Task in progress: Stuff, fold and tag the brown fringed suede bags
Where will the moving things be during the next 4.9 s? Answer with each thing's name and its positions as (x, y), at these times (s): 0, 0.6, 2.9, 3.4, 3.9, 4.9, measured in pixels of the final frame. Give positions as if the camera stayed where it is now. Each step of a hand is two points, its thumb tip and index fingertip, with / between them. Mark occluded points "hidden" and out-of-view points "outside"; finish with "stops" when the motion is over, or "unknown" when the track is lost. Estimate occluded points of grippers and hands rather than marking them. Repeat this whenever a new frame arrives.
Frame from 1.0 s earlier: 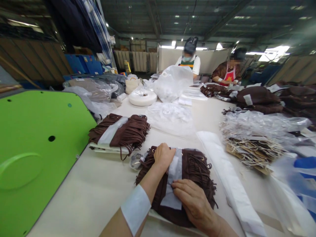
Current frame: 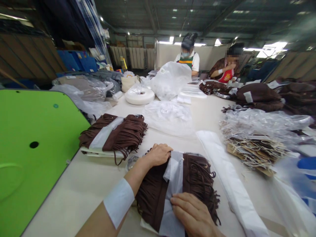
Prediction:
white tissue paper strip: (174, 188) (176, 184) (177, 191) (177, 194) (176, 198) (175, 207)
left hand: (170, 154)/(174, 154) (173, 162)/(174, 155) (166, 176)/(173, 177) (178, 173)/(172, 172) (175, 172)/(171, 170) outside
right hand: (180, 215)/(171, 211) (186, 220)/(178, 204) unknown

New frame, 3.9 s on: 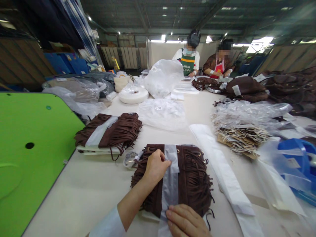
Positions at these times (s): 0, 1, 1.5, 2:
white tissue paper strip: (170, 184) (169, 192) (170, 194) (171, 191)
left hand: (169, 163)/(166, 161) (168, 226)/(171, 225) (167, 229)/(169, 228) (168, 233)/(170, 232)
right hand: (176, 227)/(168, 226) outside outside unknown

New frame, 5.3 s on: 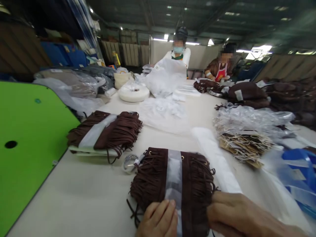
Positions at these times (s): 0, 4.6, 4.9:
brown fringed suede bag: (173, 190) (193, 147) (193, 147)
white tissue paper strip: (174, 184) (184, 150) (184, 150)
left hand: (172, 220)/(177, 215) (188, 145)/(190, 149) (185, 141)/(185, 147)

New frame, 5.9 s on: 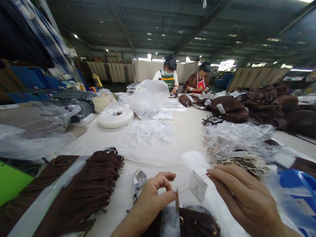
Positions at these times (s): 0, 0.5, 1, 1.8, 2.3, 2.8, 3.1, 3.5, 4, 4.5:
hang tags on a string: (190, 192) (189, 184) (182, 198) (183, 190) (195, 194) (181, 184) (170, 198) (149, 188) (147, 183) (149, 181)
left hand: (177, 194)/(171, 198) (167, 186)/(164, 188) (182, 198)/(178, 196) (182, 195)/(185, 187) (184, 204)/(182, 197) (187, 182)/(191, 171) (176, 178)/(177, 180) (152, 172)/(152, 172) (138, 186)/(135, 186) (134, 194)/(132, 192)
right hand: (217, 180)/(209, 176) (217, 177)/(207, 175) (211, 177)/(200, 175) (216, 175)/(206, 172) (224, 163)/(218, 159) (199, 176)/(189, 175) (185, 178)/(182, 162) (152, 177)/(150, 176) (153, 177)/(150, 180) (142, 194)/(138, 203)

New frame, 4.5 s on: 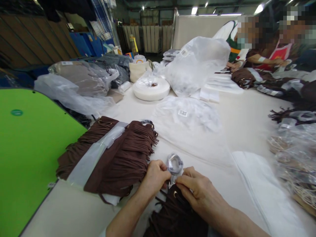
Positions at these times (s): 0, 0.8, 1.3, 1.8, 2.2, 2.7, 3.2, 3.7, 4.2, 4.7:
left hand: (169, 177)/(167, 173) (169, 176)/(167, 173) (167, 177)/(167, 170) (167, 177)/(166, 170) (167, 179)/(166, 172) (164, 188)/(167, 188) (165, 186)/(168, 190) (163, 187)/(168, 190) (163, 182)/(166, 186) (161, 183)/(163, 188)
right hand: (181, 183)/(176, 190) (179, 186)/(178, 197) (177, 185)/(176, 194) (177, 188)/(176, 197) (174, 184)/(175, 195) (174, 186)/(173, 195) (172, 183)/(173, 190) (171, 181)/(172, 189) (167, 177)/(171, 185) (169, 178)/(170, 187)

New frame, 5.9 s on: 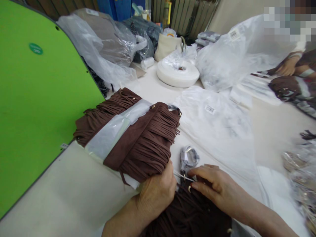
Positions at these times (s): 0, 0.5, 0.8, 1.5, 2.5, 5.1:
brown fringed suede bag: (193, 217) (193, 217) (193, 217) (193, 217) (193, 217) outside
hang tags on a string: (211, 169) (220, 175) (217, 172) (218, 172) (183, 179) hidden
left hand: (168, 174)/(171, 174) (170, 180)/(176, 174) (169, 179)/(176, 173) (173, 179)/(177, 181) (180, 178)/(177, 178) (160, 227)/(179, 213)
right hand: (191, 181)/(188, 182) (188, 180)/(183, 182) (183, 177)/(180, 182) (186, 179)/(181, 183) (206, 188)/(215, 198) (202, 189)/(201, 189)

